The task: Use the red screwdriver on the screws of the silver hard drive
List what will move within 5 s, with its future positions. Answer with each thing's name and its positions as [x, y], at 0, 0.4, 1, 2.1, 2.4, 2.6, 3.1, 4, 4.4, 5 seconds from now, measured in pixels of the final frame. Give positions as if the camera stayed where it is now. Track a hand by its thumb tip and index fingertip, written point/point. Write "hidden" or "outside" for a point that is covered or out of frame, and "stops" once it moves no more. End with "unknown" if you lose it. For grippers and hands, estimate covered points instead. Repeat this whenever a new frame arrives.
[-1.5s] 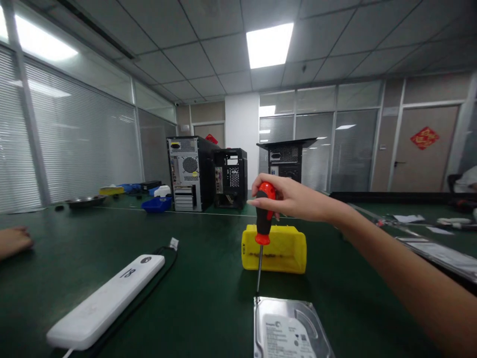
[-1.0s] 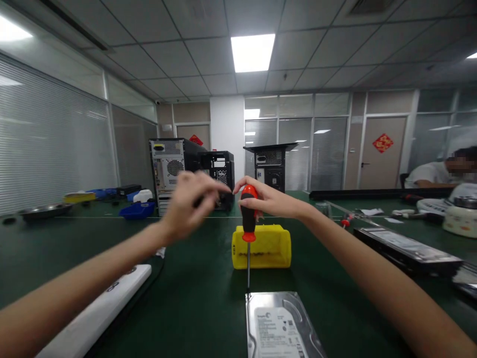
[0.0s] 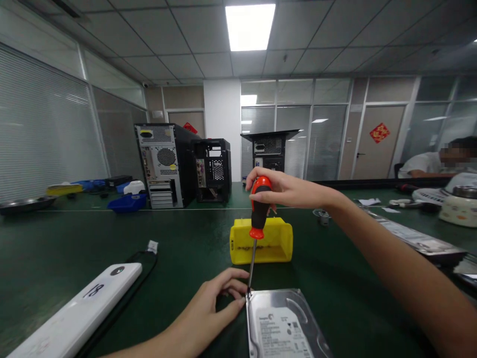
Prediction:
red and black screwdriver: [257, 230] [257, 231] [252, 235] [256, 241] [255, 241] [255, 239] [255, 237] [271, 212] [345, 247] outside
left hand: [246, 300]/[252, 281] [243, 303]/[252, 288] [239, 311]/[252, 287] [247, 300]/[256, 292] [248, 299]/[255, 292] [248, 294]/[255, 292] [248, 297]/[256, 292] [248, 299]/[258, 295] [249, 295]/[257, 293] [244, 294]/[251, 280]
right hand: [255, 202]/[249, 193] [254, 201]/[250, 196] [246, 203]/[246, 190] [253, 208]/[252, 200] [256, 206]/[247, 195] [248, 209]/[250, 201] [245, 212]/[249, 193] [269, 185]/[273, 169] [292, 210]/[290, 207] outside

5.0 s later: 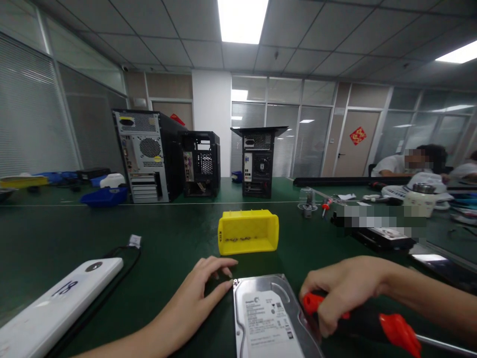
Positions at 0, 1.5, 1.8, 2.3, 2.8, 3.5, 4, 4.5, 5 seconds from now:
red and black screwdriver: [399, 332] [242, 213] [243, 214] [242, 216] [244, 216] [242, 218] [242, 219] [242, 219] [239, 222]
left hand: [232, 280]/[239, 267] [224, 283]/[230, 285] outside/[223, 250] outside/[229, 257] [240, 357]/[232, 262] [240, 323]/[234, 275] [227, 281]/[234, 276] stops
right hand: [333, 341]/[324, 333] [237, 184]/[241, 176] [237, 184]/[241, 177] [236, 187]/[240, 181] [239, 186]/[243, 179] [236, 189]/[240, 181] [236, 190]/[239, 181] [236, 192]/[237, 180] [232, 196]/[232, 179]

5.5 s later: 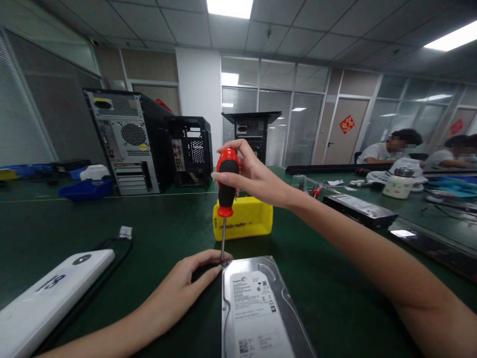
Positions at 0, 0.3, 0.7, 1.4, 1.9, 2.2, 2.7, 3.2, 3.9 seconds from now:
red and black screwdriver: [225, 207] [222, 200] [235, 196] [254, 175] [252, 176] [234, 189] [227, 201] [232, 219] [237, 230]
left hand: [225, 266]/[233, 259] [222, 266]/[230, 257] [217, 270]/[225, 250] [195, 256]/[203, 259] [195, 257]/[209, 262] [213, 260]/[218, 262] [215, 262]/[224, 265] [217, 264]/[226, 265] [218, 266]/[227, 269]
right hand: [219, 184]/[220, 157] [226, 170]/[223, 148] [233, 167]/[230, 145] [253, 142]/[251, 126] [252, 145]/[251, 131] [232, 159]/[229, 140] [220, 172]/[218, 155] [239, 203]/[235, 164] [260, 234]/[260, 181]

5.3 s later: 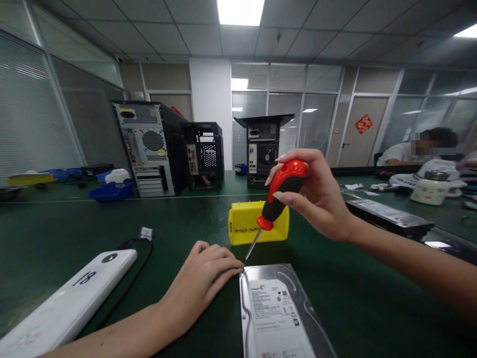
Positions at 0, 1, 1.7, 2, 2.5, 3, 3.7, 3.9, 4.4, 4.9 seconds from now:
red and black screwdriver: [268, 217] [271, 213] [266, 218] [263, 218] stops
right hand: [278, 200]/[280, 164] [279, 195]/[279, 160] [276, 200]/[276, 167] [270, 200]/[271, 166] [266, 194]/[265, 159] [261, 197]/[259, 165] [265, 196]/[262, 163] stops

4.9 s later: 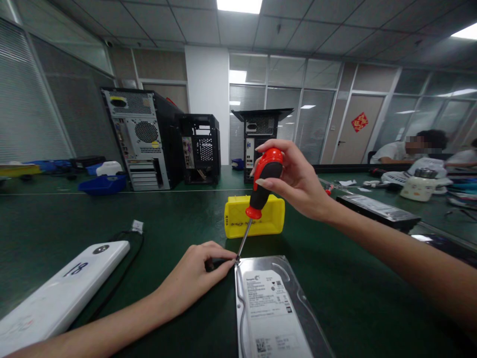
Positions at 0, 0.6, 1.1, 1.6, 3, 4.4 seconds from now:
red and black screwdriver: [256, 208] [252, 207] [244, 203] [238, 203] stops
right hand: [261, 186]/[260, 152] [254, 185]/[251, 152] [241, 179]/[238, 153] [227, 181]/[223, 163] [228, 175]/[215, 153] [230, 175]/[220, 155]

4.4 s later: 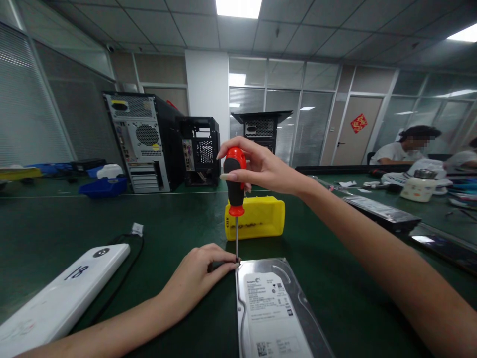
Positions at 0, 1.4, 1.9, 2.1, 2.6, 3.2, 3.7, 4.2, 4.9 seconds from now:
left hand: [235, 265]/[242, 263] [234, 258]/[242, 261] [236, 259]/[243, 263] [235, 255]/[244, 264] [234, 252]/[243, 265] [235, 252]/[243, 264] [236, 254]/[245, 264] [236, 254]/[246, 264] [236, 264]/[243, 264]
right hand: [230, 179]/[220, 160] [231, 164]/[232, 158] [248, 171]/[236, 162] [241, 177]/[229, 165] [239, 169]/[222, 149] [244, 163]/[226, 153] [243, 169]/[224, 141] [241, 169]/[220, 146] [237, 175]/[222, 149]

